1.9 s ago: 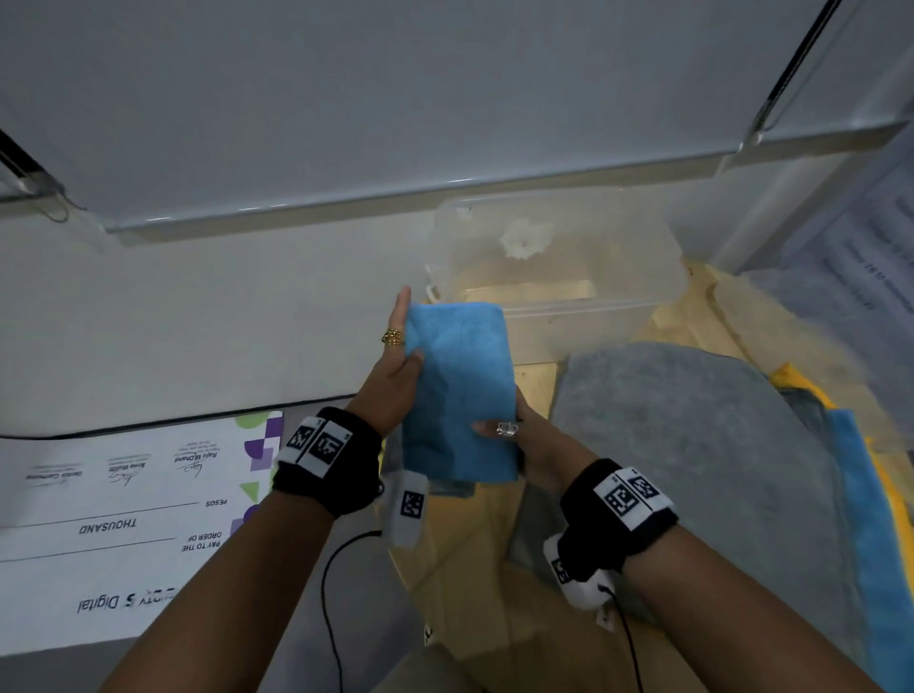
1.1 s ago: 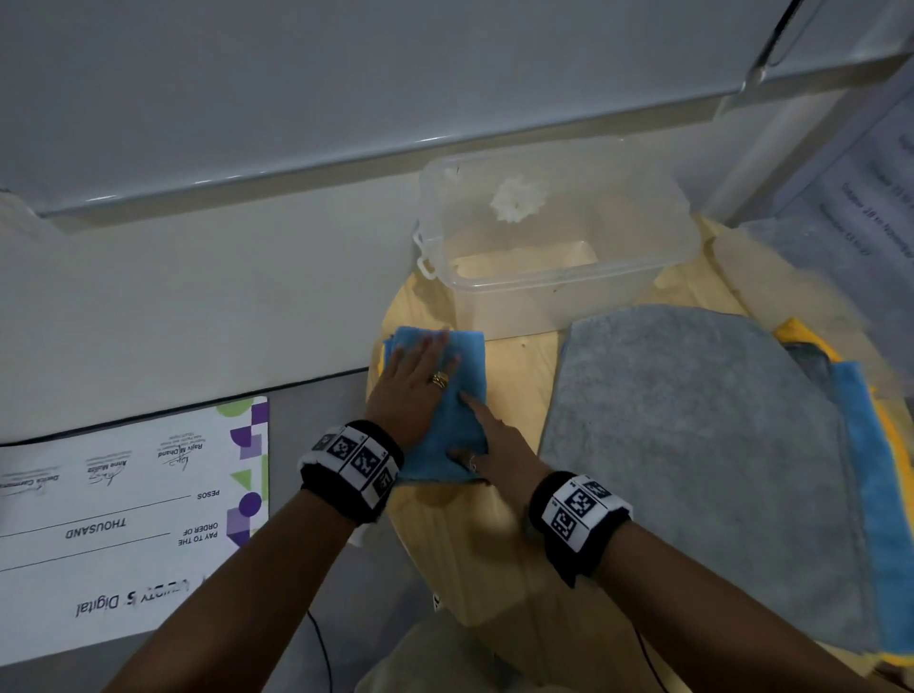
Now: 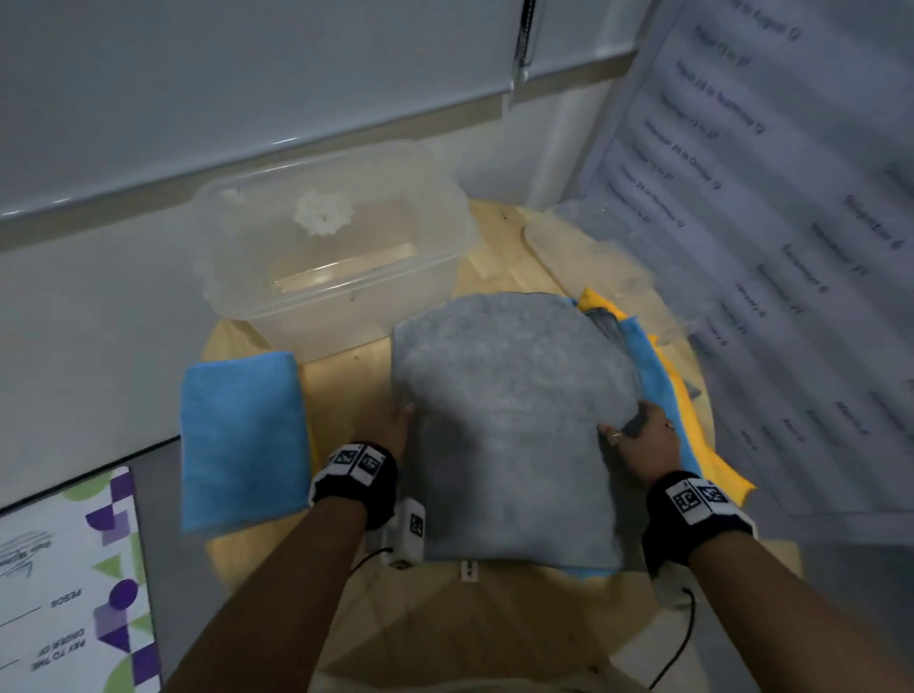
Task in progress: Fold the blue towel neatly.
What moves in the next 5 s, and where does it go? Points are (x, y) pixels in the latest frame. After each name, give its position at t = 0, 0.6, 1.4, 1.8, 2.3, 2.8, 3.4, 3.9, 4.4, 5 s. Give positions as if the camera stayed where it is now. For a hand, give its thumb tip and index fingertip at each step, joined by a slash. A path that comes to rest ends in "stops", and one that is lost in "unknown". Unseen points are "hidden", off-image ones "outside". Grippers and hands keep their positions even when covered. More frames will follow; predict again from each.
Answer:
gray towel: (517, 429) (530, 427) (548, 413) (584, 429) (541, 443) (542, 440) (579, 428) (576, 423) (589, 420) (573, 422)
left hand: (410, 406)/(380, 386) (416, 399)/(394, 396) (384, 352)/(376, 343) (345, 339)/(362, 362) (433, 406)/(391, 386) (439, 466)/(415, 413) (579, 467)/(545, 397) (535, 391)/(529, 361) (511, 368)/(499, 347) (490, 370)/(493, 336)
right hand: (600, 428)/(639, 410) (632, 405)/(628, 396) (658, 361)/(667, 341) (742, 353)/(747, 363) (625, 369)/(653, 340) (517, 479)/(518, 414) (565, 357)/(534, 383) (553, 385)/(546, 389) (522, 444)/(530, 387) (609, 430)/(644, 413)

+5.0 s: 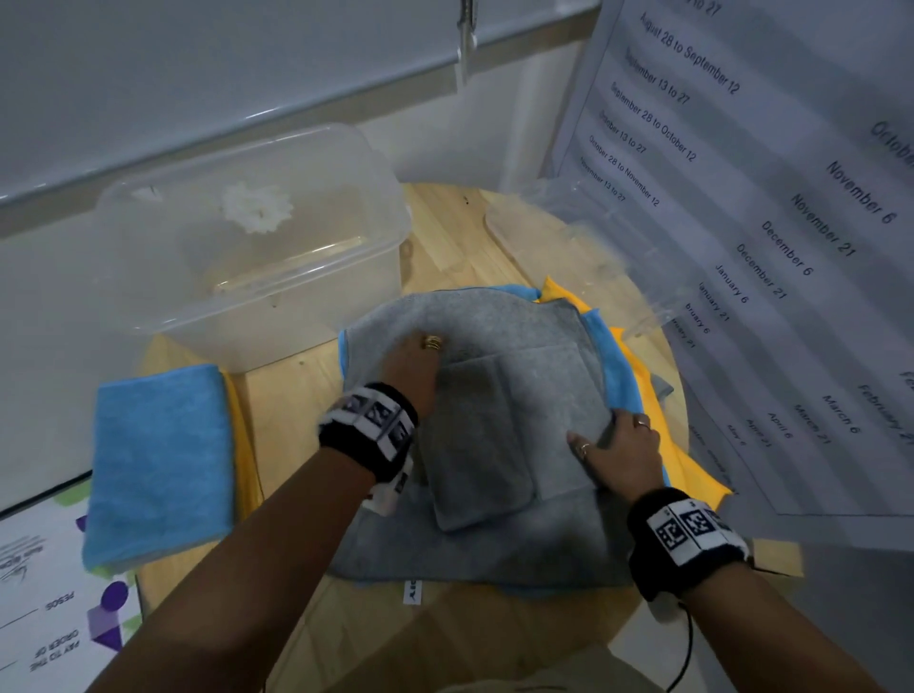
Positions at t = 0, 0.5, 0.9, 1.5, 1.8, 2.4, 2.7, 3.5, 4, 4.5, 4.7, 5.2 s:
gray towel: (517, 433) (511, 429) (510, 436) (504, 433) (471, 438) (464, 437) (467, 436) (436, 454) (267, 636) (244, 634) (245, 630) (287, 632)
gray towel: (478, 421) (478, 421) (478, 421) (478, 421) (478, 421) (478, 421) (478, 421) (478, 421) (478, 421) (478, 421) (478, 421) (445, 513)
left hand: (436, 374)/(441, 336) (517, 481)/(510, 381) (515, 483)/(510, 384) (525, 461)/(509, 379) (510, 426)/(475, 346) (435, 383)/(424, 381) (433, 372)/(420, 382) (371, 397)/(368, 397) (219, 577)/(212, 576) (289, 609)/(265, 584) (310, 598)/(307, 563) (352, 431)/(337, 405)
right hand: (568, 435)/(609, 415) (579, 423)/(592, 409) (560, 421)/(585, 410) (547, 466)/(566, 421) (496, 487)/(463, 432) (471, 510)/(452, 486) (442, 523)/(431, 512) (471, 484)/(473, 452) (315, 642)/(298, 562) (314, 638)/(300, 559) (390, 557)/(384, 527) (580, 437)/(609, 420)

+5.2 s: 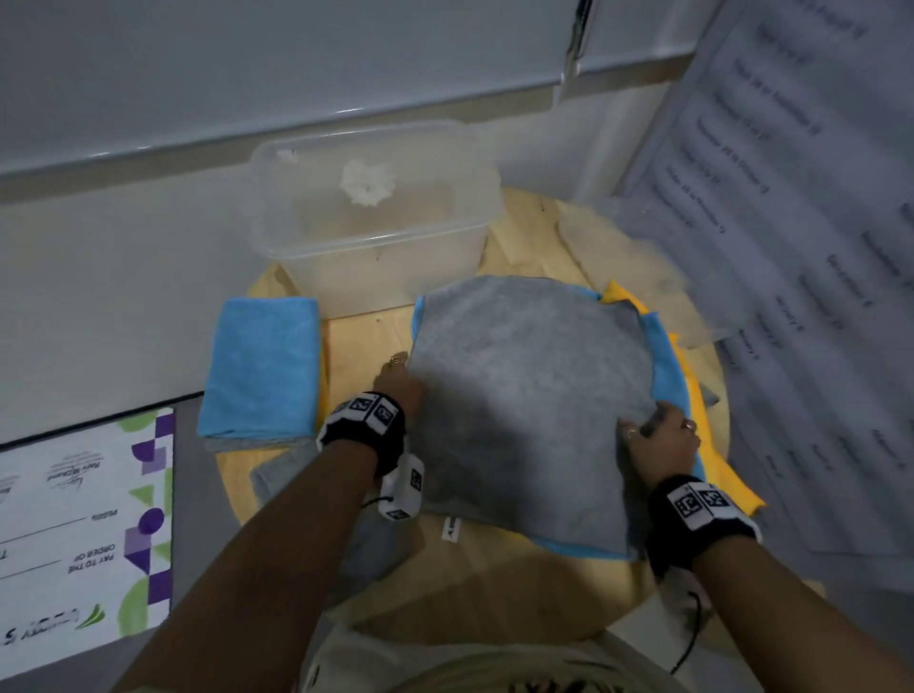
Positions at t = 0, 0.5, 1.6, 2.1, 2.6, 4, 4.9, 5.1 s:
gray towel: (528, 410) (532, 411) (530, 384) (529, 388) (533, 392) (559, 381) (564, 386) (564, 389)
left hand: (418, 380)/(406, 359) (428, 363)/(414, 324) (410, 415)/(400, 409) (417, 386)/(396, 369) (409, 358)/(427, 339) (544, 423)/(543, 379) (568, 438)/(565, 425) (563, 397)/(556, 381)
right hand: (624, 422)/(654, 414) (639, 402)/(642, 390) (667, 435)/(655, 431) (649, 414)/(656, 432) (655, 389)/(636, 360) (543, 325)/(533, 338) (560, 327)/(570, 316) (607, 352)/(626, 346)

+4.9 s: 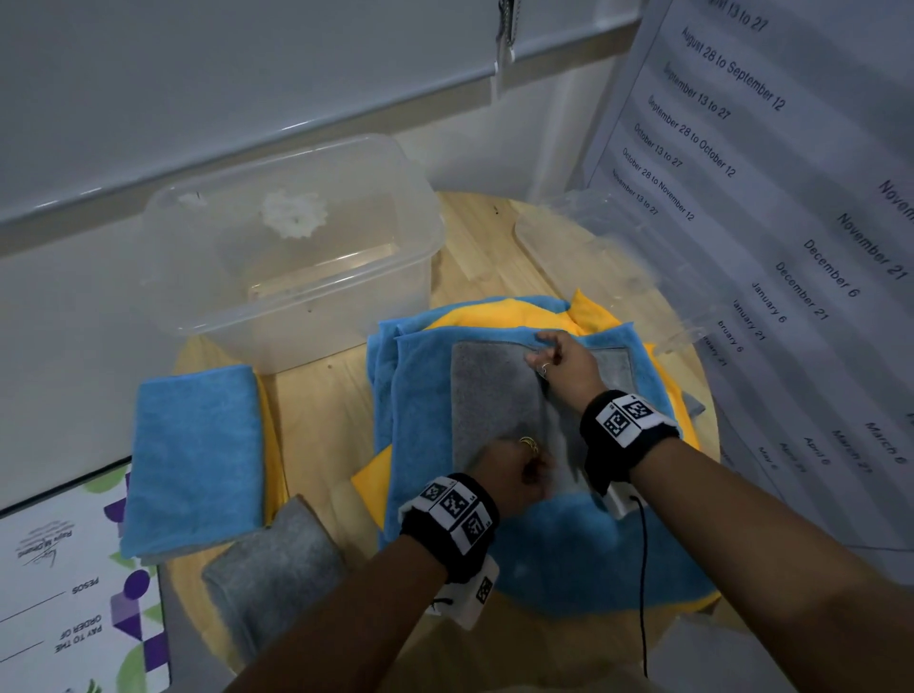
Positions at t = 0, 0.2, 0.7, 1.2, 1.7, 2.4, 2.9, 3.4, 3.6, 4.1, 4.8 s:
gray towel: (276, 579) (276, 579) (276, 579) (276, 579) (276, 579) (276, 579) (276, 579) (253, 664) (273, 627) outside hidden
gray towel: (540, 414) (541, 416) (573, 420) (545, 397) (518, 401) (499, 422) hidden hidden hidden outside outside
left hand: (548, 483)/(544, 465) (537, 439)/(529, 418) (522, 457)/(531, 350) (529, 358)/(501, 376) (483, 358)/(456, 366) (470, 337)/(459, 344) (229, 455)/(219, 467) (278, 540)/(276, 528) (319, 619)/(313, 596) (231, 615)/(246, 598) (249, 669)/(235, 575)
right hand: (527, 354)/(537, 339) (580, 378)/(600, 366) (612, 466)/(628, 457) (498, 470)/(494, 460) (494, 492)/(475, 492) (507, 464)/(532, 447) (397, 570)/(385, 536) (382, 646)/(375, 593) (387, 646)/(371, 587) (286, 677)/(280, 639) (344, 633)/(309, 581)

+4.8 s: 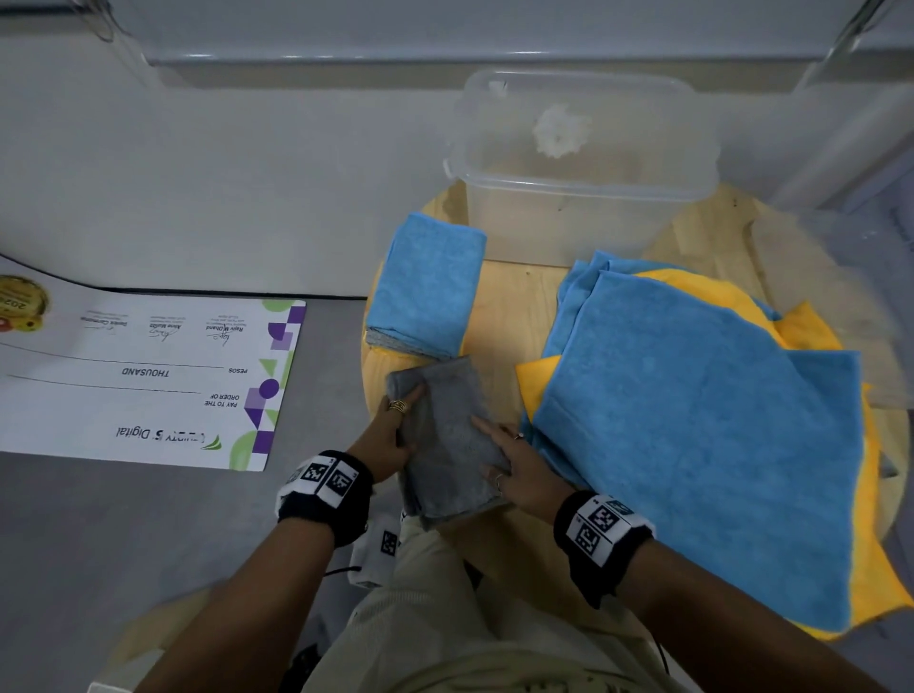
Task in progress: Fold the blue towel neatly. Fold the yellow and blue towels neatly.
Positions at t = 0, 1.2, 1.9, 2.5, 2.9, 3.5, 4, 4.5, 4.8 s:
gray towel: (448, 439) (477, 420) stops
blue towel: (707, 433) (686, 431) (653, 408) (656, 402) (697, 389) (737, 321) (749, 301) (742, 298) (816, 269)
left hand: (416, 445)/(420, 381) (571, 428)/(554, 385) (540, 317)/(520, 335) (596, 417)/(553, 419) (585, 342)/(571, 363) (598, 209)/(621, 179) (607, 173)/(615, 150) (613, 196)/(598, 187) (627, 238)/(623, 226)
right hand: (481, 465)/(470, 415) (752, 401)/(750, 415) (716, 325)/(727, 314) (763, 331)/(776, 340) (847, 299)/(870, 316) outside outside outside outside

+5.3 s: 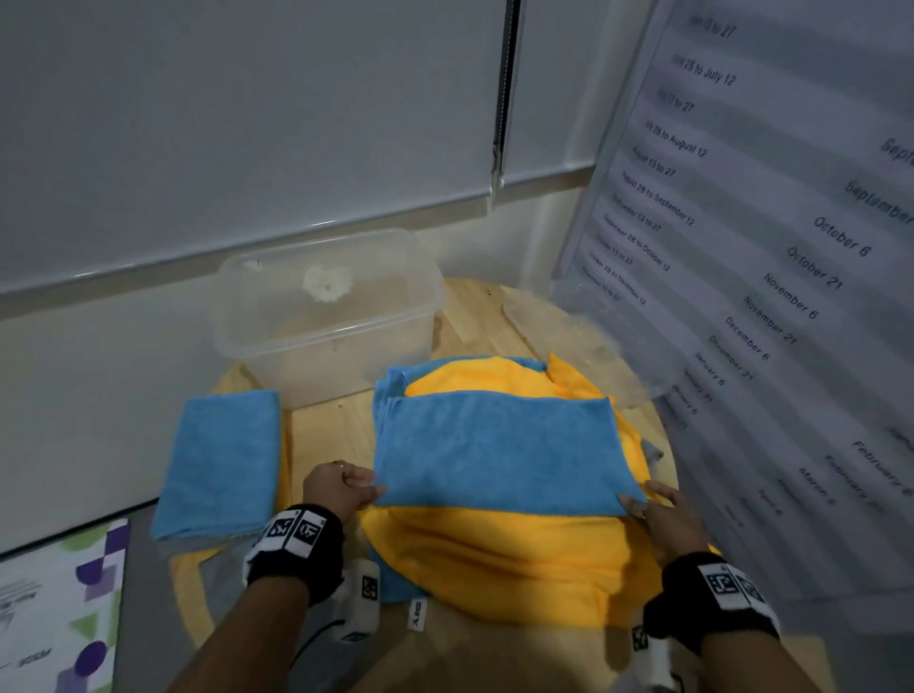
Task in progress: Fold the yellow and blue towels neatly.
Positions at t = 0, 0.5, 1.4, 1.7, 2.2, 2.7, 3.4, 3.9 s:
blue towel: (503, 454) (493, 490) (487, 487) (503, 483) (527, 479) (539, 488) (534, 485) (541, 483)
left hand: (381, 490)/(371, 490) (337, 528)/(363, 496) (396, 474)/(384, 434) (412, 455)/(392, 410) (451, 442)/(459, 433) (490, 445)/(496, 443) (473, 463)/(442, 443) (498, 484)/(494, 436)
right hand: (617, 496)/(635, 487) (592, 511)/(586, 504) (581, 456)/(595, 414) (481, 508)/(467, 503) (460, 501)/(446, 493) (508, 541)/(503, 515) (534, 501)/(551, 496) (493, 510)/(503, 490)

